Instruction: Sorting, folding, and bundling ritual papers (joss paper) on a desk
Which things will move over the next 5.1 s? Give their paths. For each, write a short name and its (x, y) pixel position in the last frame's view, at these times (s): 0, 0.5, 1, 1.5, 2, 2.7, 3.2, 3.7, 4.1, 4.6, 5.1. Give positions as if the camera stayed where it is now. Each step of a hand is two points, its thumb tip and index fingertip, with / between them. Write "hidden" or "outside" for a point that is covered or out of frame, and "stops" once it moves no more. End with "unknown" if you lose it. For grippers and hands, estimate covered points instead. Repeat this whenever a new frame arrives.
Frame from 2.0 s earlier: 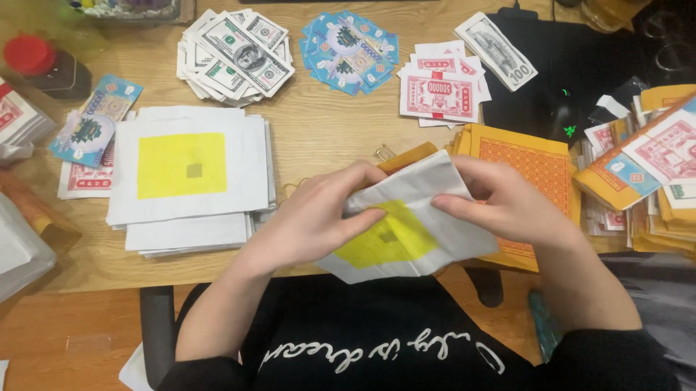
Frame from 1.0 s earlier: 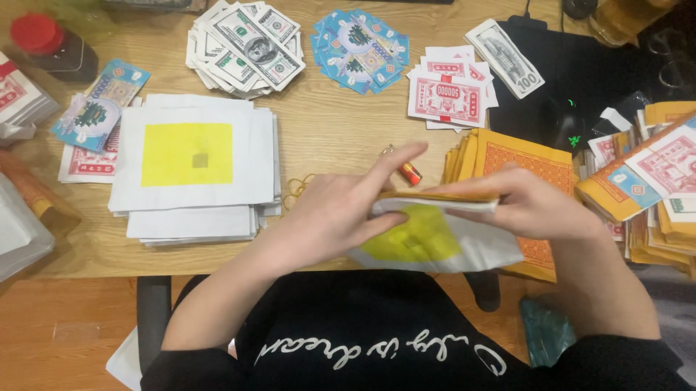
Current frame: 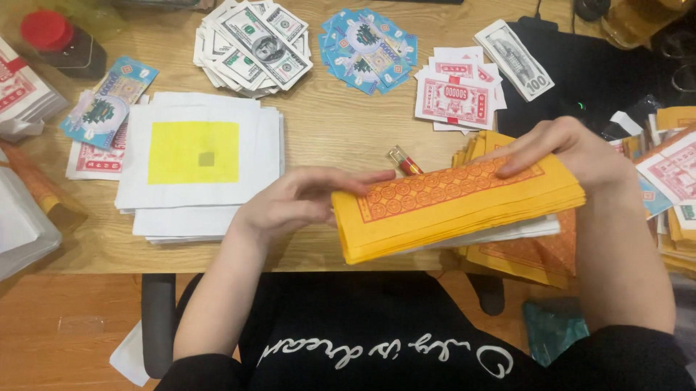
orange and white joss paper bundle: (457, 206) (380, 224) (282, 156) (292, 163) (304, 162) (225, 149) (222, 144) (221, 156) (243, 154) (252, 157) (293, 164)
blue joss banknote: (373, 46) (373, 46) (358, 38) (323, 73) (300, 161) (214, 151) (209, 150) (214, 165) (238, 169) (244, 170) (282, 165)
imitation hundred-dollar bill: (264, 45) (264, 45) (264, 45) (264, 45) (264, 45) (250, 31) (242, 2) (223, 104) (247, 107) (272, 141) hidden
red and white joss banknote: (455, 101) (455, 101) (455, 101) (455, 101) (455, 101) (455, 101) (455, 101) (455, 101) (455, 101) (449, 91) (470, 64)
left hand: (342, 210)/(367, 198) (356, 216)/(361, 189) (270, 147)/(275, 121) (280, 147)/(285, 128) (273, 150)/(283, 129) (207, 154)/(203, 134) (202, 153)/(195, 126) (207, 160)/(196, 130) (234, 170)/(213, 136) (246, 172)/(230, 136) (279, 166)/(267, 132)
right hand: (517, 184)/(498, 172) (421, 87)/(389, 83) (369, 75)/(371, 40) (350, 42)/(333, 35) (303, 149)/(286, 150) (240, 63)/(236, 20) (270, 8)/(271, 15) (240, 125)/(231, 131) (276, 120)/(254, 118) (456, 118)/(444, 79) (479, 77)/(463, 71)

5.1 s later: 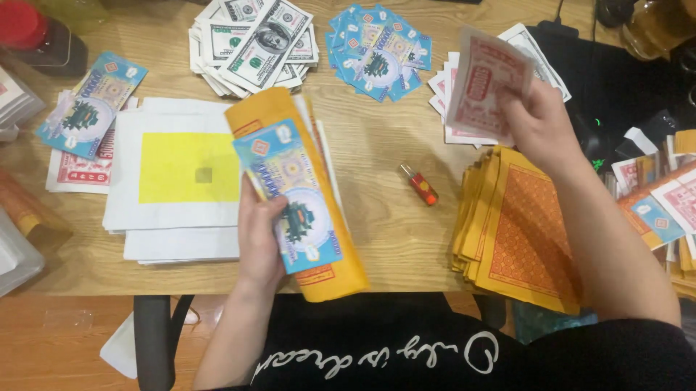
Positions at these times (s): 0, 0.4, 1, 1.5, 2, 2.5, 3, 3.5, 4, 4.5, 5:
orange and white joss paper bundle: (299, 195) (361, 189) (350, 183) (383, 178) (270, 206) (237, 206) (322, 228) (349, 240) (339, 216) (360, 176) (377, 189)
blue joss banknote: (287, 195) (356, 186) (351, 186) (380, 196) (265, 219) (229, 215) (313, 230) (337, 239) (339, 222) (361, 202) (387, 180)
red and white joss banknote: (488, 87) (389, 182) (387, 184) (396, 218) (295, 228) (252, 227) (337, 254) (363, 261) (358, 239) (406, 211) (394, 168)
rubber band: hidden hidden hidden hidden hidden (330, 199) (353, 194) (377, 206) (417, 190) (390, 186) (397, 166)
left hand: (284, 200)/(271, 160) (349, 199)/(332, 166) (349, 199)/(324, 174) (380, 214)/(361, 166) (280, 217)/(279, 179) (220, 218)/(213, 178) (306, 227)/(315, 204) (337, 230)/(345, 208) (330, 221)/(329, 186) (404, 221)/(378, 211) (333, 273)/(360, 233)
right hand: (500, 106)/(482, 97) (418, 200)/(379, 169) (425, 231)/(397, 179) (397, 207)/(411, 178) (362, 217)/(337, 189) (338, 217)/(333, 207) (358, 195)/(358, 197) (386, 215)/(376, 223) (403, 239)/(387, 186) (397, 200)/(401, 194) (408, 187)/(397, 181)

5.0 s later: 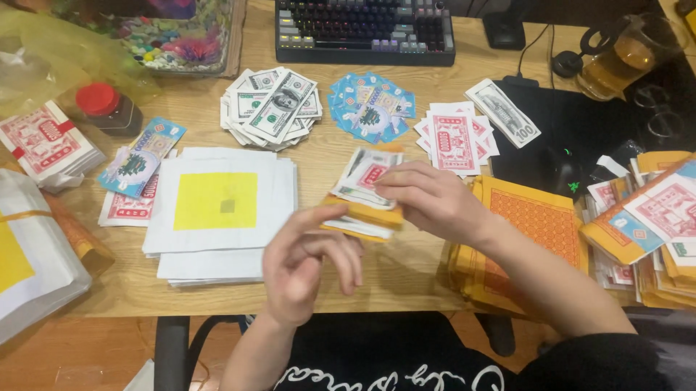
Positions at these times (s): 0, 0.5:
orange and white joss paper bundle: (368, 201) (397, 171)
blue joss banknote: (375, 195) (395, 173)
red and white joss banknote: (375, 176) (400, 180)
rubber band: (387, 189) (392, 173)
left hand: (329, 249)/(351, 224) (368, 198)/(351, 148)
right hand: (392, 199)/(383, 193) (409, 163)/(408, 152)

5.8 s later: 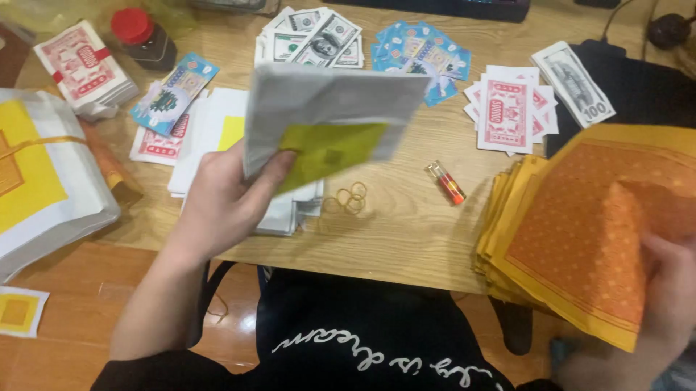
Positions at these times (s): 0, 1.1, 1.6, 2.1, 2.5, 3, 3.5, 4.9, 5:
white joss sheets with yellow square: (326, 136) (462, 218) (456, 216) (457, 216) (459, 217) (462, 220) (473, 237) (418, 270) (419, 268)
orange patterned joss sheets: hidden (502, 206) (496, 206) (486, 200) (485, 203) (486, 206) (485, 208) (481, 232) (483, 226)
left hand: (292, 158)/(301, 150) (441, 197)/(431, 194) (434, 196)/(425, 194) (430, 199)/(420, 190) (430, 196)/(423, 192) (430, 200)/(413, 182) (430, 230)/(429, 225) (397, 208)/(421, 192) (391, 215)/(413, 205)

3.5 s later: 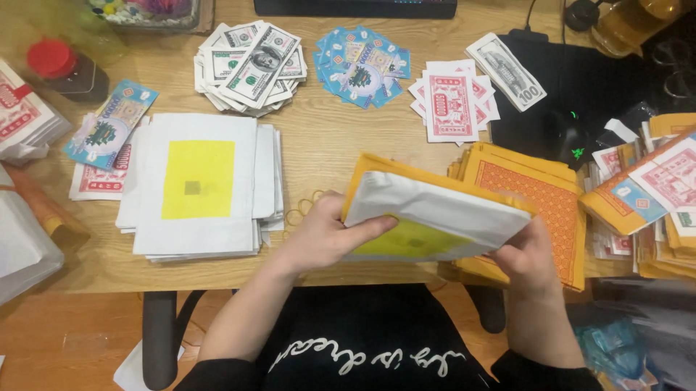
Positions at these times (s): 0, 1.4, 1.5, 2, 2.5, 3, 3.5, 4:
white joss sheets with yellow square: (430, 223) (380, 262) (381, 260) (478, 183) (387, 153) (308, 126) (237, 102) hidden
orange patterned joss sheets: (437, 193) (433, 216) (435, 210) (419, 229) (382, 194) (259, 171) (269, 169) (270, 172)
blue joss banknote: (364, 70) (364, 70) (364, 70) (364, 70) (364, 70) (364, 70) (365, 68) (362, 44)
left hand: (386, 222)/(385, 217) (349, 204)/(370, 186) (346, 212)/(365, 199) (406, 214)/(427, 218) (381, 183)/(382, 180) (247, 175)/(251, 165) (261, 173)/(272, 160) (257, 170)/(256, 151)
right hand: (484, 241)/(498, 191) (518, 186)/(488, 170) (514, 178)/(490, 168) (441, 147)/(411, 136) (388, 194)/(385, 160) (383, 63)/(375, 64) (382, 80)/(363, 61) (376, 74)/(376, 55)

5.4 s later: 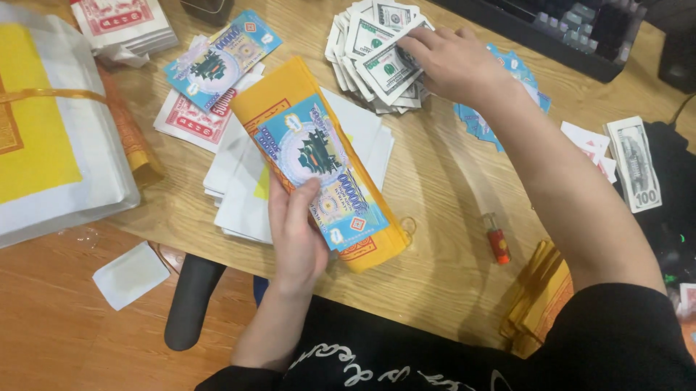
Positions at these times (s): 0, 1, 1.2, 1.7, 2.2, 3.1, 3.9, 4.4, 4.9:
white joss sheets with yellow square: hidden (311, 117) (335, 119) hidden hidden hidden hidden (487, 187) (220, 128)
orange patterned joss sheets: (321, 165) (361, 211) (373, 198) (374, 195) (375, 196) (495, 239) (462, 226) (484, 228) (258, 179)
blue joss banknote: (321, 172) (363, 221) (373, 214) (375, 208) (374, 209) (493, 236) (462, 233) (482, 258) (227, 173)
imitation hundred-dollar bill: (394, 63) (406, 183) (421, 173) (401, 179) (405, 183) hidden hidden hidden hidden
red and white joss banknote: (574, 179) (574, 179) (574, 179) (567, 184) (594, 167) (532, 274) (501, 247) (490, 278) (293, 213)
left hand: (314, 179)/(295, 141) (352, 222)/(346, 181) (363, 224)/(351, 184) (369, 213)/(357, 174) (369, 216)/(365, 176) (485, 236)/(490, 207) (455, 229)/(447, 194) (475, 264)/(484, 220) (261, 206)/(291, 178)
right hand: (431, 73)/(400, 42) (421, 238)/(391, 201) (434, 231)/(423, 189) (560, 147)/(580, 151) (600, 169)/(608, 154) (534, 259)/(527, 226) (499, 275)/(503, 265) (498, 267)/(519, 235) (435, 219)/(429, 207)

